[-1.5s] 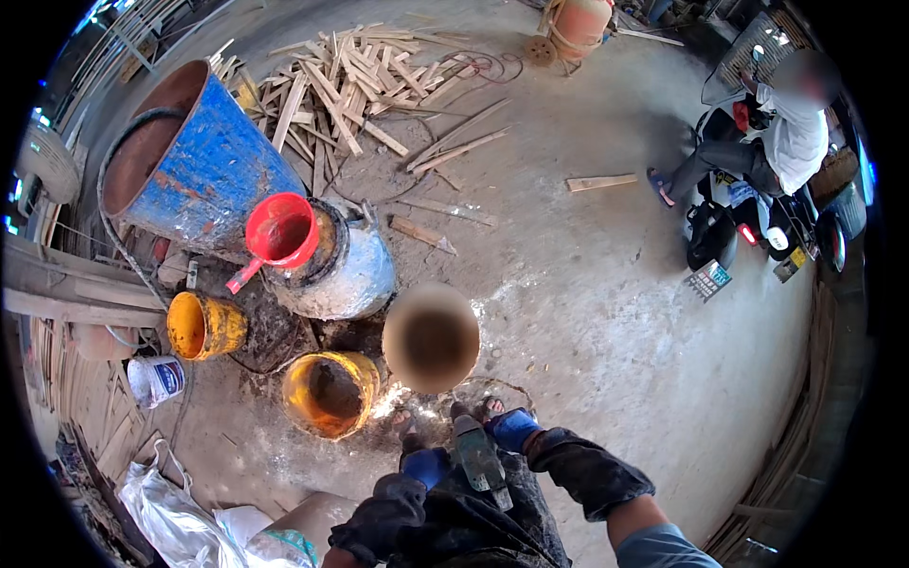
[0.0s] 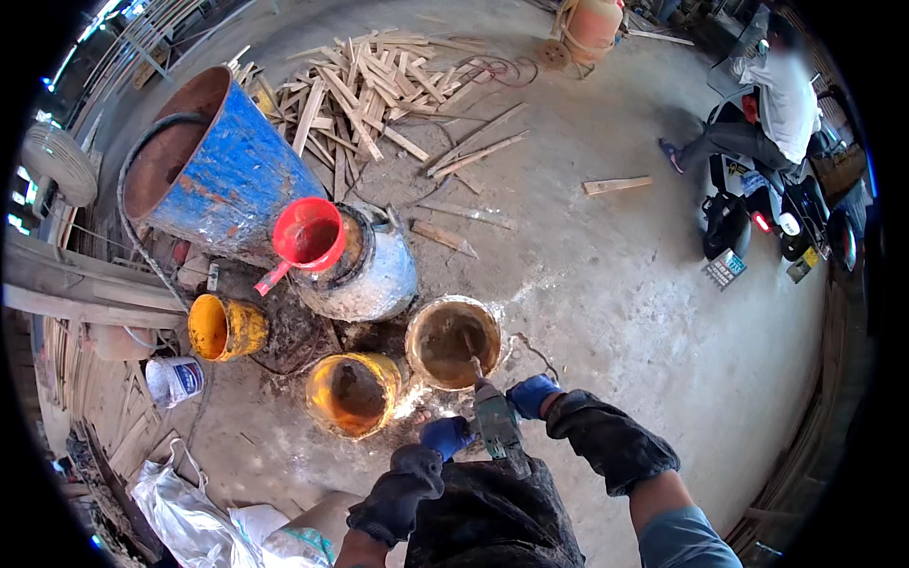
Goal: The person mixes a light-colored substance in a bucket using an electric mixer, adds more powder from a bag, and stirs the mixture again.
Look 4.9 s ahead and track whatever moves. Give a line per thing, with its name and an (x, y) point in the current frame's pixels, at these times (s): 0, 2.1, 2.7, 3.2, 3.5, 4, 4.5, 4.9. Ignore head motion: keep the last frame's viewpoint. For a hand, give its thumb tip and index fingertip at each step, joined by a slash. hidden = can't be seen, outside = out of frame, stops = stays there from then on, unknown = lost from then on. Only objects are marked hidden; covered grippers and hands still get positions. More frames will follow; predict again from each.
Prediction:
green electric mixer drill: (494, 419) (489, 425) (486, 428) (481, 428) (493, 433) (515, 445) (558, 465) (563, 512)
left hand: (474, 432)/(463, 428) (469, 440)/(461, 435) (464, 443)/(456, 437) (461, 443)/(451, 440) (466, 441)/(458, 435) (478, 446)/(470, 441) (502, 468)/(503, 461) (508, 528)/(502, 521)
right hand: (518, 404)/(520, 403) (513, 410)/(512, 406) (510, 414)/(506, 409) (505, 414)/(504, 411) (513, 415)/(508, 407) (531, 429)/(526, 419) (571, 448)/(561, 436) (578, 479)/(559, 468)

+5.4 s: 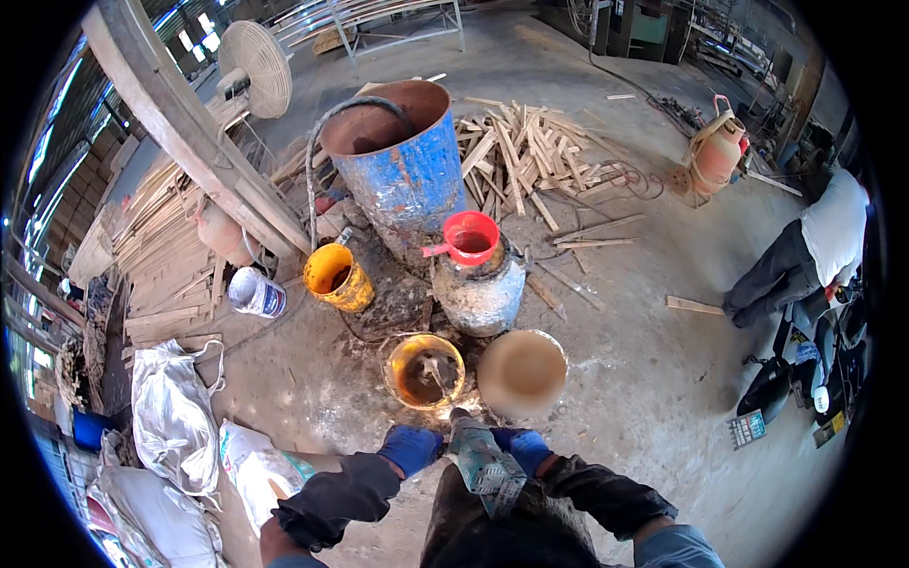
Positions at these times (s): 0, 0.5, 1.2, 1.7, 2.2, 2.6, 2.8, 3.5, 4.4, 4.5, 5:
green electric mixer drill: (477, 450) (441, 434) (454, 462) (440, 460) (440, 445) stops
stained white bucket: (521, 373) (521, 373) (521, 373) (521, 373) (523, 369) (511, 352) (514, 349) (508, 366) (539, 351) (540, 347) (546, 337)
red plastic scoop: (470, 239) (470, 239) (470, 239) (470, 239) (470, 239) (470, 239) (470, 239) (470, 239) (571, 268) (600, 305) (545, 348)
left hand: (441, 448)/(435, 445) (412, 433)/(409, 435) (432, 463)/(425, 464) (419, 463)/(411, 461) (407, 458)/(387, 436) (454, 434)/(438, 420) (489, 403)/(484, 403) (508, 400)/(484, 407) (539, 380)/(514, 375) (538, 373)/(515, 366) (534, 360)/(521, 343)
right hand: (497, 448)/(487, 435) (453, 427)/(451, 423) (470, 447)/(462, 438) (523, 419)/(527, 418) (539, 400)/(540, 402) (526, 380)/(525, 385) (530, 377)/(528, 383) (543, 353)/(541, 354) (580, 312)/(579, 309) (622, 338)/(622, 334) (563, 349)/(560, 344)

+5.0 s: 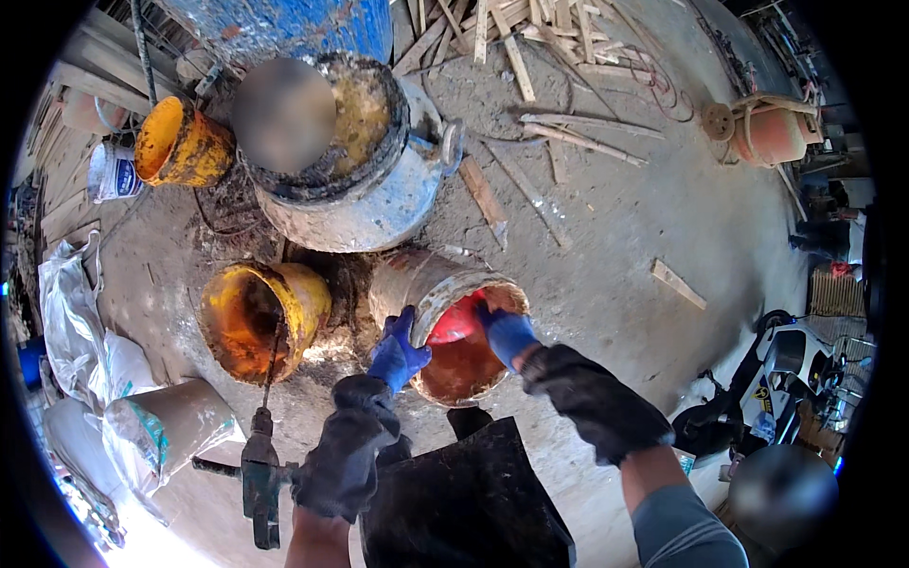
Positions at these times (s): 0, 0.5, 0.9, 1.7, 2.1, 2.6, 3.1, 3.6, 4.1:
stained white bucket: (452, 327) (425, 322) (418, 327) (412, 331) (408, 332) (403, 337) (403, 337) (409, 336) (429, 325)
red plastic scoop: (453, 318) (405, 320) (401, 338) (395, 333) (390, 338) (391, 308) (381, 329) (391, 353) (420, 300)
left hand: (426, 347)/(409, 308) (375, 324)/(359, 301) (360, 331)/(346, 314) (347, 346)/(334, 331) (345, 348)/(334, 335) (323, 345)/(331, 338) (327, 342)/(342, 335) (334, 344)/(344, 336) (363, 346)/(360, 335)
right hand: (485, 326)/(481, 314) (427, 346)/(429, 346) (425, 375)/(429, 375) (411, 366)/(413, 367) (412, 382)/(417, 382) (393, 336)/(397, 340) (386, 376)/(389, 374) (426, 385)/(424, 388) (430, 314)/(429, 313)

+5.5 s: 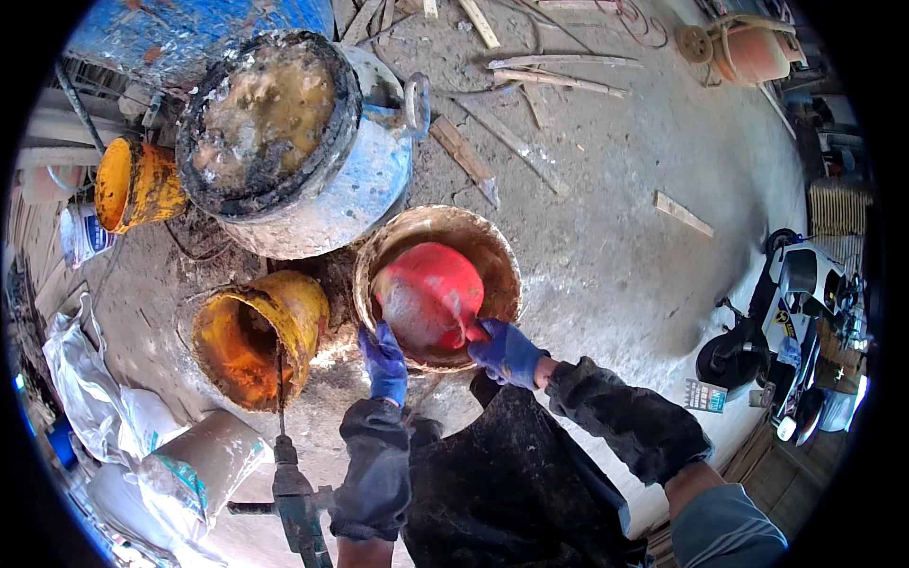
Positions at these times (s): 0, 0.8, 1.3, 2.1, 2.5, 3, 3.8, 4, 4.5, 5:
stained white bucket: (438, 288) (437, 287) (438, 291) (441, 306) (441, 307) (440, 306) (438, 312) (446, 312) (438, 307) (449, 309)
red plastic scoop: (429, 295) (431, 304) (473, 270) (468, 290) (455, 295) (461, 279) (457, 286) (471, 320) (479, 319) (470, 339)
left hand: (383, 325)/(365, 317) (392, 314)/(364, 305) (418, 292)/(383, 282) (418, 312)/(383, 295) (418, 317)/(383, 300) (424, 313)/(388, 298) (426, 319)/(390, 301) (432, 316)/(397, 297) (428, 305)/(391, 287) (432, 318)/(401, 299)
right hand: (472, 342)/(471, 342) (485, 355)/(481, 336) (528, 268)/(516, 253) (518, 304)/(517, 288) (500, 313)/(492, 303) (501, 294)/(504, 289) (486, 317)/(489, 313) (488, 349)/(483, 337) (523, 334)/(522, 323) (503, 371)/(505, 368)

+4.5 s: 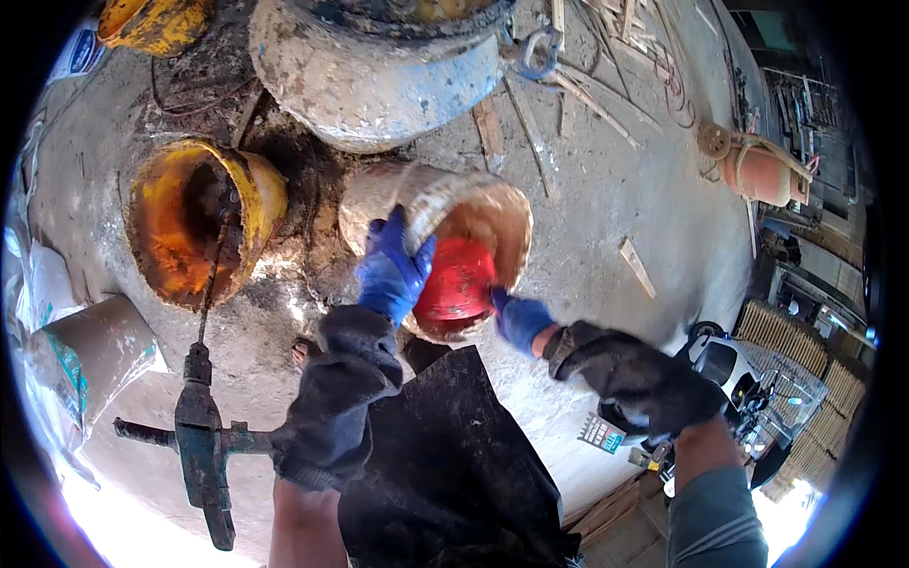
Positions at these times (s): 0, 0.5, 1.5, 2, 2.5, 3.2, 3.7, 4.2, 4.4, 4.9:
stained white bucket: (440, 248) (447, 255) (454, 237) (452, 230) (432, 226) (407, 241) (410, 243) (408, 240) (407, 242) (448, 240)
red plastic scoop: (454, 280) (443, 296) (466, 224) (437, 248) (430, 219) (419, 226) (425, 250) (444, 279) (404, 221) (420, 215)
left hand: (432, 242)/(397, 208) (428, 257)/(398, 226) (397, 225)/(368, 206) (405, 210)/(377, 190) (358, 202)/(349, 188) (322, 208)/(325, 199) (326, 223)/(322, 206) (327, 222)/(324, 207) (329, 220)/(323, 208) (408, 219)/(382, 195)
right hand: (495, 309)/(495, 298) (468, 339)/(469, 337) (446, 266)/(442, 261) (451, 316)/(447, 318) (439, 296)/(436, 291) (447, 302)/(448, 290) (481, 300)/(477, 283) (500, 286)/(501, 301) (447, 282)/(441, 266) (442, 239)/(441, 234)

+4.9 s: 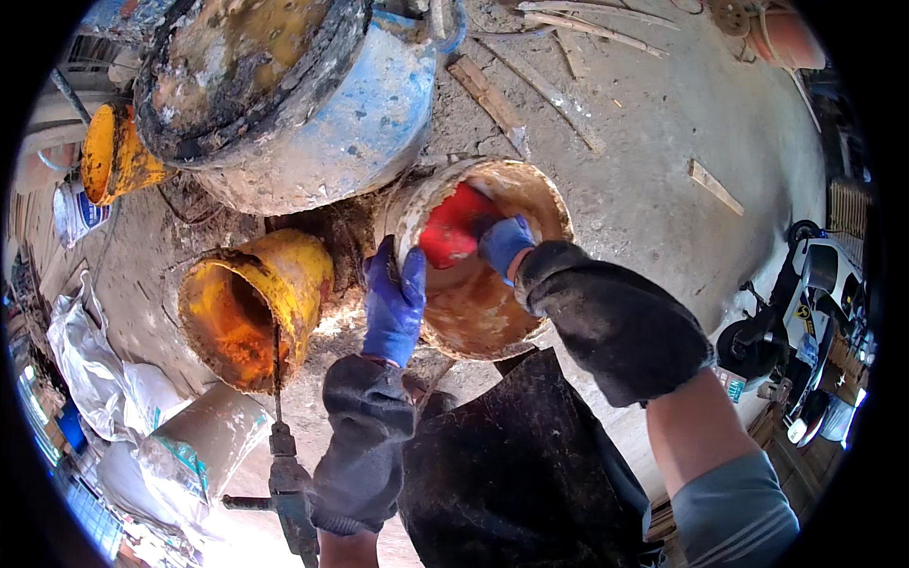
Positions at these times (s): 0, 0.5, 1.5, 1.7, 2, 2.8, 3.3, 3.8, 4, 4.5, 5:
stained white bucket: (476, 260) (497, 259) (499, 255) (491, 258) (481, 257) (513, 271) (579, 288) (542, 304) (499, 348) (398, 423) (346, 384)
red plastic scoop: (457, 227) (493, 267) (481, 244) (468, 242) (454, 223) (542, 271) (656, 307) (621, 122) (224, 4) outside outside
left hand: (421, 257)/(392, 236) (478, 245)/(436, 223) (464, 240)/(430, 220) (440, 244)/(409, 223) (409, 239)/(399, 230) (489, 299)/(456, 270) (517, 352)/(448, 315) (485, 384)/(426, 367) (455, 458)/(404, 442) (407, 523)/(391, 493) (337, 547)/(353, 517)
right hand: (489, 244)/(487, 238) (516, 309)/(515, 305) (488, 296)/(489, 293) (490, 303)/(491, 298) (500, 246)/(501, 237) (577, 333)/(580, 307) (713, 318)/(708, 307) (733, 305)/(714, 252) (490, 80)/(464, 121) (432, 2)/(424, 33) (552, 310)/(511, 324)

